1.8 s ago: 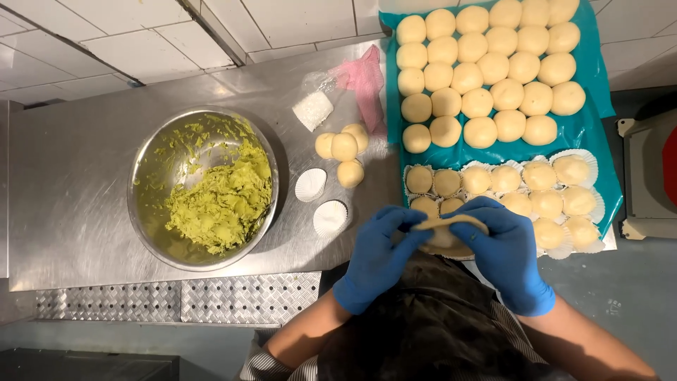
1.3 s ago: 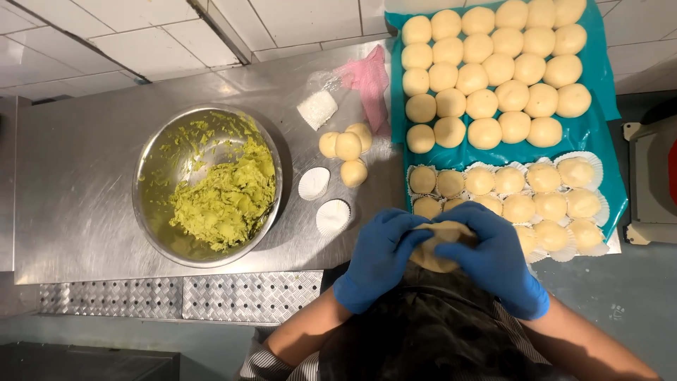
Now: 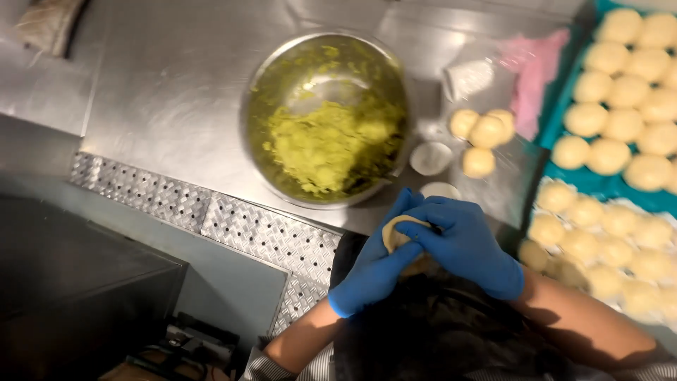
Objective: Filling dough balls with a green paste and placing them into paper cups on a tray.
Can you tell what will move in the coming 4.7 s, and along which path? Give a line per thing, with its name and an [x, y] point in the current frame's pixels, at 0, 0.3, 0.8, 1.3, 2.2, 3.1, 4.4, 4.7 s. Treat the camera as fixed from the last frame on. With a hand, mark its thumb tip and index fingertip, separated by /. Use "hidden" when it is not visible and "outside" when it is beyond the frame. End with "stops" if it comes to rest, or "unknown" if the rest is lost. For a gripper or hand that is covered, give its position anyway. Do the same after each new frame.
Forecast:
dough piece for a filled bun: [405, 236] [296, 232] [248, 213] [260, 211] [269, 213] [272, 211] [245, 196] [255, 208]
metal spoon: hidden hidden [361, 180] [376, 183] [342, 165] [346, 192] [341, 178] [349, 176]
left hand: [417, 252]/[406, 197] [277, 226]/[297, 214] [232, 211]/[248, 203] [241, 198]/[262, 198] [247, 199]/[271, 195] [249, 199]/[274, 195] [237, 195]/[250, 176] [247, 201]/[255, 187]
right hand: [408, 229]/[403, 223] [369, 212]/[359, 178] [376, 180]/[375, 178] [354, 171]/[356, 177] [345, 157]/[350, 177] [350, 201]/[360, 208] [354, 201]/[345, 181] [341, 185]/[344, 194]

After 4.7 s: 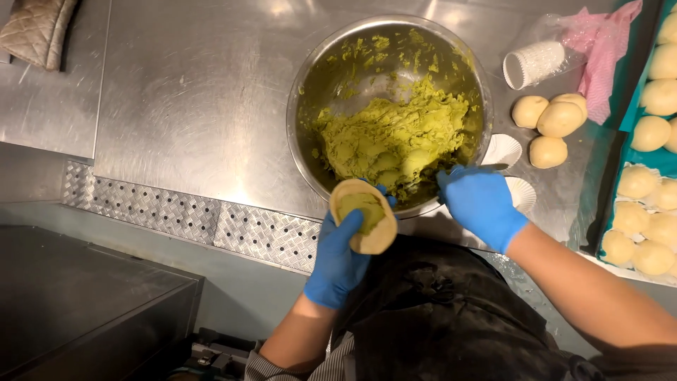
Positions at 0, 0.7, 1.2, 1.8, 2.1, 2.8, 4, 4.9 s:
dough piece for a filled bun: [363, 216] [569, 219] outside outside outside outside outside outside
metal spoon: [450, 171] [517, 158] stops
left hand: [356, 209]/[355, 190] [573, 219]/[576, 184] outside outside outside outside outside outside
right hand: [450, 183]/[456, 193] [615, 228]/[622, 214] outside outside outside outside outside outside

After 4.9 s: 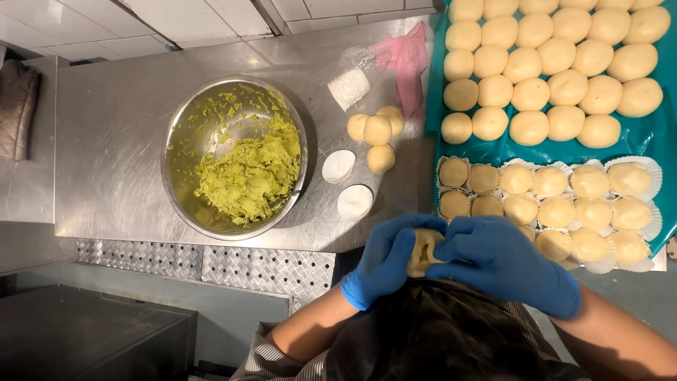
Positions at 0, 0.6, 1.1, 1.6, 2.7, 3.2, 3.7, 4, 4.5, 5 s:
dough piece for a filled bun: [425, 252] [427, 251] [422, 246] [427, 242] [437, 247] [415, 224] [411, 235] hidden hidden hidden
left hand: [410, 236]/[441, 225] [374, 168]/[456, 188] [380, 183]/[468, 191] [402, 179]/[471, 197] [413, 207]/[447, 198] [405, 211]/[414, 204] [394, 202]/[433, 188] [337, 210]/[404, 170] [331, 204]/[421, 181] [349, 196]/[428, 198]
right hand: [431, 271]/[444, 260] [440, 264]/[436, 253] [411, 270]/[433, 247] [427, 277]/[446, 249] [427, 251]/[458, 240] [541, 208]/[511, 194] [410, 287]/[422, 230] [363, 295]/[363, 247] [370, 289]/[362, 278] [378, 273]/[384, 241]

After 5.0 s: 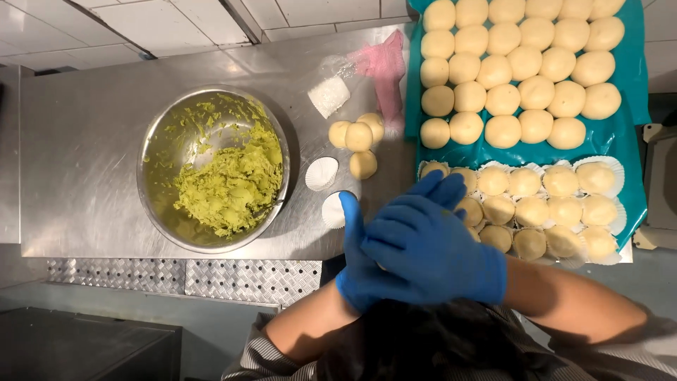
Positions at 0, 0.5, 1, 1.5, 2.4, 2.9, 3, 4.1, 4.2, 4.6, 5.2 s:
dough piece for a filled bun: hidden [404, 242] [497, 225] [487, 233] [487, 225] [425, 197] [429, 194] [426, 196] [448, 190] [538, 140] [584, 101]
white paper cup: [322, 174] [322, 174] [322, 174] [328, 176] [306, 167] [398, 194] [402, 196] [451, 188] [468, 187] [548, 137] [585, 100]
white paper cup: hidden hidden hidden hidden [330, 170] [310, 157] stops
left hand: [333, 203]/[411, 200] [332, 202]/[400, 179] [320, 203]/[310, 190] [322, 182]/[322, 187] [322, 185]/[309, 166] [404, 198]/[410, 181] [390, 198]/[395, 180] [430, 201]/[419, 180] [436, 212]/[424, 173] [372, 203]/[385, 189] [343, 222]/[353, 209]
right hand: [365, 281]/[368, 248] [381, 256]/[374, 230] [482, 233]/[482, 206] [495, 213]/[470, 215] [472, 236]/[471, 208] [438, 188]/[421, 164] [439, 205]/[426, 169] [424, 204]/[428, 174] [454, 192]/[456, 172] [552, 139]/[547, 129] [596, 102]/[602, 96]

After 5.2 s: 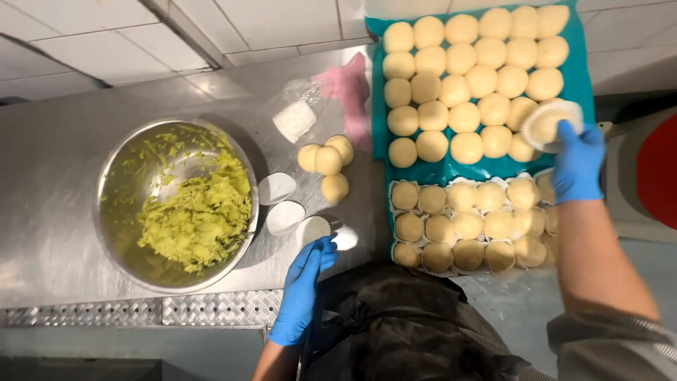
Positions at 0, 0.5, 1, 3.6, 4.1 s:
dough piece for a filled bun: [551, 125] [446, 170] hidden hidden hidden
white paper cup: [551, 126] [446, 172] hidden hidden hidden
left hand: [318, 253]/[329, 238] [324, 256]/[333, 242] [280, 306]/[283, 285] outside outside
right hand: [562, 126]/[567, 121] [457, 173]/[453, 156] [376, 138]/[369, 130] [255, 363]/[248, 365] [278, 298]/[273, 290]

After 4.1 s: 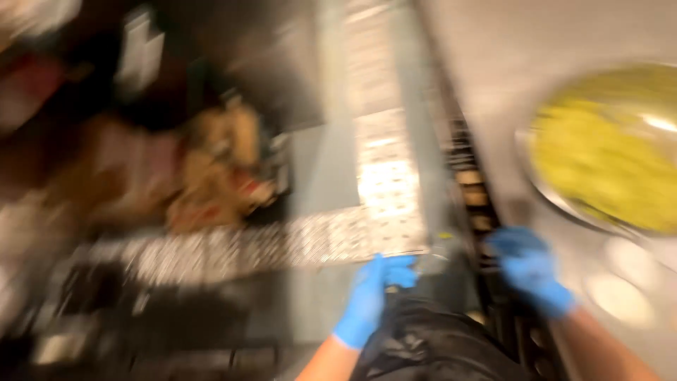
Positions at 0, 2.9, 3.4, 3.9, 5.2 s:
left hand: [379, 256]/[409, 263] [438, 265]/[451, 266] [447, 280]/[464, 277] [450, 274]/[464, 262] [646, 296]/[662, 306]

